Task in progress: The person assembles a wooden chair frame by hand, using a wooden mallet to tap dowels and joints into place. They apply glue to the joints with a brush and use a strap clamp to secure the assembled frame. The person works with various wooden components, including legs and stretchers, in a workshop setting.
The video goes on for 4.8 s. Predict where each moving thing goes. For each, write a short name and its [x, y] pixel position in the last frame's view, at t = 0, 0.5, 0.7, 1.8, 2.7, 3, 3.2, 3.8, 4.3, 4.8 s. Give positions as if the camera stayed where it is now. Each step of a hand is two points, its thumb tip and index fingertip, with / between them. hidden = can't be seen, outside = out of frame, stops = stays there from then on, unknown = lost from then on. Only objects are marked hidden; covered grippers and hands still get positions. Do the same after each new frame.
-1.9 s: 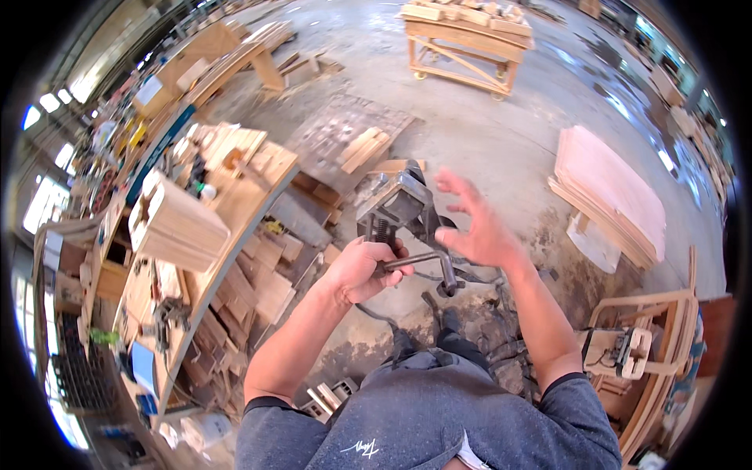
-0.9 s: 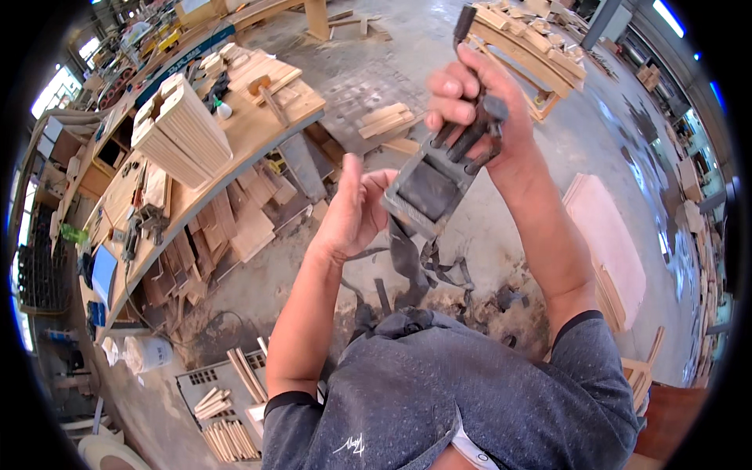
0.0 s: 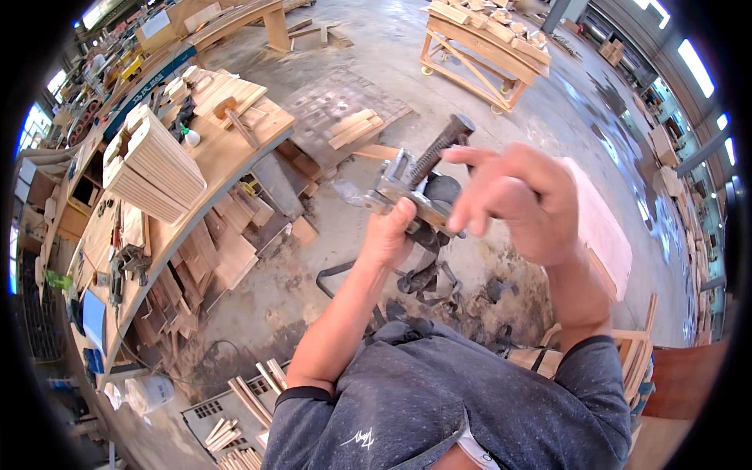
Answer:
metal strap clamp with black strap: [418, 202] [408, 229] [399, 197] [412, 114] [577, 53] [671, 100] [673, 103] [679, 120] [529, 50] outside
left hand: [406, 203]/[421, 176] [377, 206]/[404, 196] [371, 194]/[399, 185] [427, 133]/[411, 139] [294, 63]/[303, 52] outside unknown
right hand: [504, 172]/[484, 193] [386, 180]/[391, 169] [485, 103]/[485, 115] [415, 160]/[410, 111] [589, 16]/outside unknown

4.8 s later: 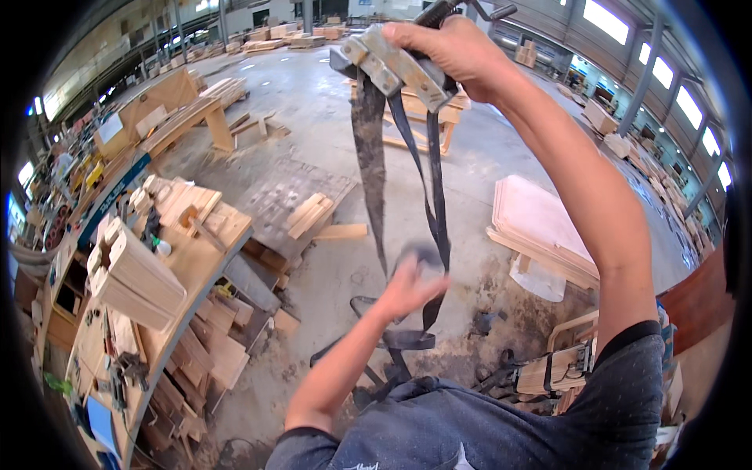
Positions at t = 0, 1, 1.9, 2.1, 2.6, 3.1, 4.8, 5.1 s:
metal strap clamp with black strap: [399, 66] [357, 44] [316, 77] [316, 42] [292, 109] [287, 61] [238, 129] [242, 110]
left hand: [446, 286]/[432, 259] [417, 339]/[420, 330] [420, 285]/[419, 287] [389, 368]/[388, 366] [358, 145]/[352, 141] [397, 374]/[395, 366] [346, 182]/[344, 179] [396, 356]/[399, 346]
right hand: [378, 37]/[398, 53] [327, 14]/[355, 39] [280, 56]/[317, 68] [256, 19]/[292, 38] [255, 94]/[294, 92] [242, 40]/[280, 52] [182, 117]/[216, 115] [194, 98]/[229, 104]

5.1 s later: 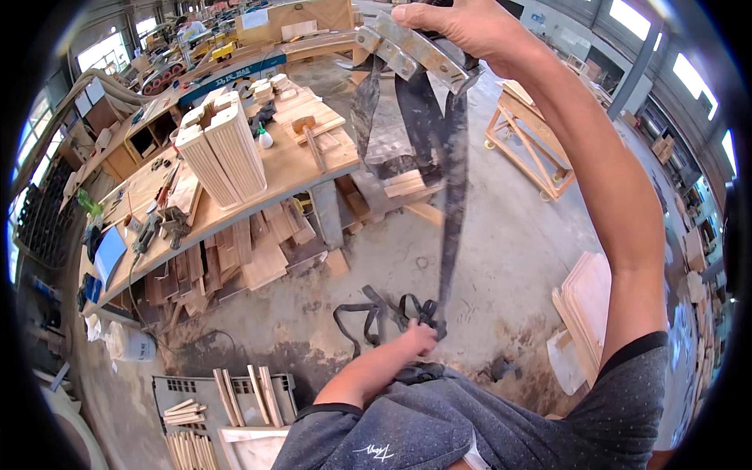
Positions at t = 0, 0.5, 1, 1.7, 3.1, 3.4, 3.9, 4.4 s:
metal strap clamp with black strap: [416, 54] [367, 109] [301, 152] [263, 138] [255, 154] [240, 155] [227, 156] [224, 158]
left hand: [419, 350]/[426, 343] [380, 245]/[351, 215] [285, 258]/[282, 248] [120, 196]/[126, 201] [235, 86]/[229, 96] [204, 105]/[201, 109] [178, 132]/[187, 127] [172, 152]/[184, 137]
right hand: [396, 14]/[425, 39] [338, 72]/[352, 84] [242, 130]/[272, 116] [278, 113]/[286, 119] [275, 145]/[271, 149] [267, 152]/[263, 153] [258, 152]/[252, 153] [260, 159]/[254, 162]

